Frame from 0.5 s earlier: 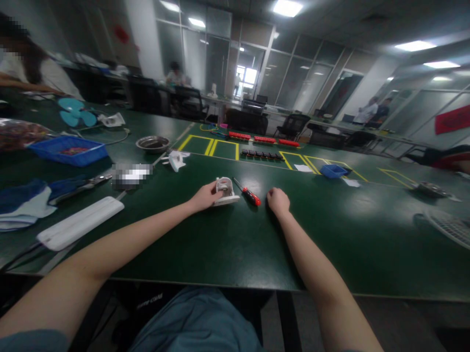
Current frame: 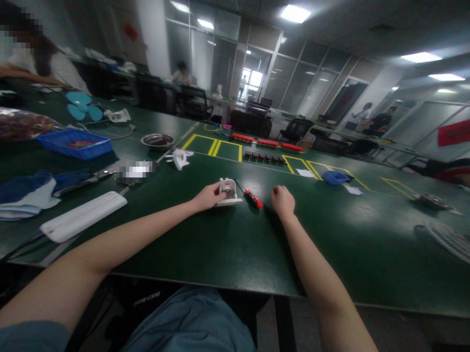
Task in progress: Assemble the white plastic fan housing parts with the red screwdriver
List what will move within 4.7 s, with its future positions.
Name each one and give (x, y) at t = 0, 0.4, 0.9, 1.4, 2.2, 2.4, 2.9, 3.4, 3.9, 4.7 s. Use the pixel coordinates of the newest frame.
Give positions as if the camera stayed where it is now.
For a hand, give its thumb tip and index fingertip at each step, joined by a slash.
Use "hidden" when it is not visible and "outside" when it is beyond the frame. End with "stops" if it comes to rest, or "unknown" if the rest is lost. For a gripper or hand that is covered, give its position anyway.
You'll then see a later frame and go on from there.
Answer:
white fan part with grid plate: (229, 194) (228, 192) (228, 192) (227, 191) (228, 191) (228, 191) (227, 192) (227, 192) (228, 192) (213, 181)
left hand: (227, 194)/(231, 184) (226, 195)/(230, 186) (225, 196)/(231, 183) (225, 195)/(231, 183) (225, 196)/(232, 183) (225, 196)/(232, 183) (226, 196)/(232, 186) (226, 195)/(232, 184) (226, 194)/(231, 186) (213, 176)/(212, 172)
right hand: (273, 190)/(273, 191) (237, 195)/(235, 194) (231, 195)/(231, 196) (229, 194)/(232, 192) (229, 195)/(235, 192) (229, 194)/(235, 192) (230, 192)/(234, 193) (230, 192)/(235, 194) (237, 189)/(238, 190) (260, 207)/(260, 197)

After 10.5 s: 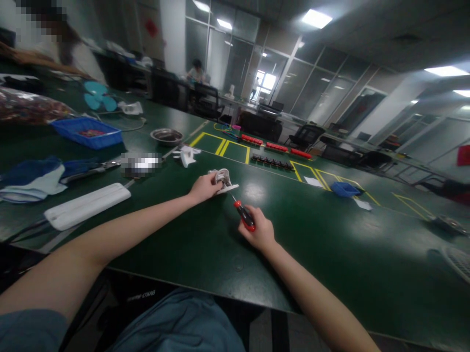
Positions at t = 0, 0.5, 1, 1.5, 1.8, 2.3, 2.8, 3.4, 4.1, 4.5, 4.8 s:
red and black screwdriver: (243, 213) (244, 215) (252, 218) (251, 231) (248, 227) (253, 235) (251, 224) (250, 211) (258, 207) (279, 204) (285, 205)
white fan part with grid plate: (224, 182) (224, 181) (223, 182) (227, 177) (257, 170) (289, 183) stops
left hand: (223, 183)/(224, 180) (223, 183)/(223, 178) (222, 181)/(224, 175) (232, 175)/(229, 170) (261, 169)/(259, 166) (309, 175)/(305, 172) (304, 181)/(298, 176) (264, 169)/(267, 166) (209, 183)/(213, 184) stops
right hand: (243, 223)/(245, 207) (244, 221)/(245, 208) (251, 225)/(251, 212) (246, 241)/(244, 228) (241, 241)/(240, 226) (236, 243)/(240, 230) (236, 239)/(245, 231) (247, 222)/(246, 210) (262, 214)/(263, 210) (280, 209)/(284, 209) (283, 210)/(289, 211)

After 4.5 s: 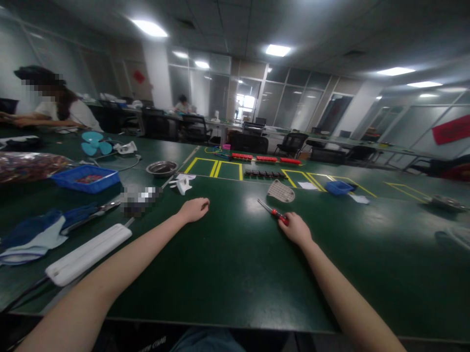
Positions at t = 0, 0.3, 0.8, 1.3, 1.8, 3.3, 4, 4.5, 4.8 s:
red and black screwdriver: (278, 215) (283, 215) (291, 214) (288, 216) (288, 214) (288, 213) (290, 219) stops
small white hinge connector: (173, 183) (173, 183) (173, 183) (173, 183) hidden (217, 205) (245, 247) (243, 237) (240, 244)
left hand: (208, 207)/(209, 207) (208, 207)/(208, 207) (208, 207)/(209, 206) (198, 192)/(193, 179) (177, 192)/(173, 177) (223, 203)/(218, 208) (253, 232)/(257, 242) (247, 243)/(256, 225) (252, 237)/(256, 240)
right hand: (280, 220)/(283, 220) (283, 221)/(288, 221) (291, 217)/(297, 220) (287, 219)/(293, 220) (284, 220)/(292, 214) (285, 221)/(292, 213) (269, 228)/(268, 215) stops

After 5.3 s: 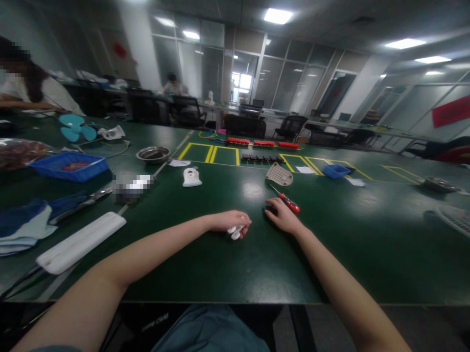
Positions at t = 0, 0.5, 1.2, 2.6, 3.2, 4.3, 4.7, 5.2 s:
small white hinge connector: (235, 231) (237, 232) (234, 229) (238, 231) (238, 230) (222, 215) stops
white fan housing shell with holes: (191, 177) (191, 177) (191, 177) (191, 177) (191, 177) (191, 177) (195, 176) (223, 186)
left hand: (252, 223)/(248, 227) (253, 223)/(248, 228) (250, 210)/(246, 227) (252, 241)/(246, 238) (252, 239)/(249, 237) (222, 186)/(220, 185) (204, 187)/(201, 184) (213, 181)/(215, 184)

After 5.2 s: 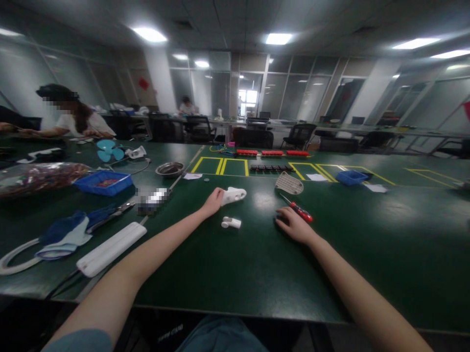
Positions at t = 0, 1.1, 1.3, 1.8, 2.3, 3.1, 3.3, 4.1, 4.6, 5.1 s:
small white hinge connector: (231, 223) (231, 223) (231, 223) (231, 223) (231, 223) (227, 198) (228, 199) (224, 200) (225, 201) (227, 207)
white fan housing shell with holes: (233, 196) (247, 207) (257, 214) (264, 226) (269, 218) stops
left hand: (224, 192)/(226, 194) (244, 213)/(246, 200) (248, 226)/(256, 213) (252, 220)/(257, 223) (241, 211)/(243, 211) (226, 195)/(234, 205) (227, 197)/(234, 205) (228, 193)/(236, 205) (234, 205)/(236, 209) (235, 215)/(238, 210)
right hand: (278, 221)/(275, 212) (277, 221)/(274, 213) (276, 222)/(273, 213) (270, 236)/(266, 214) (271, 227)/(274, 208) stops

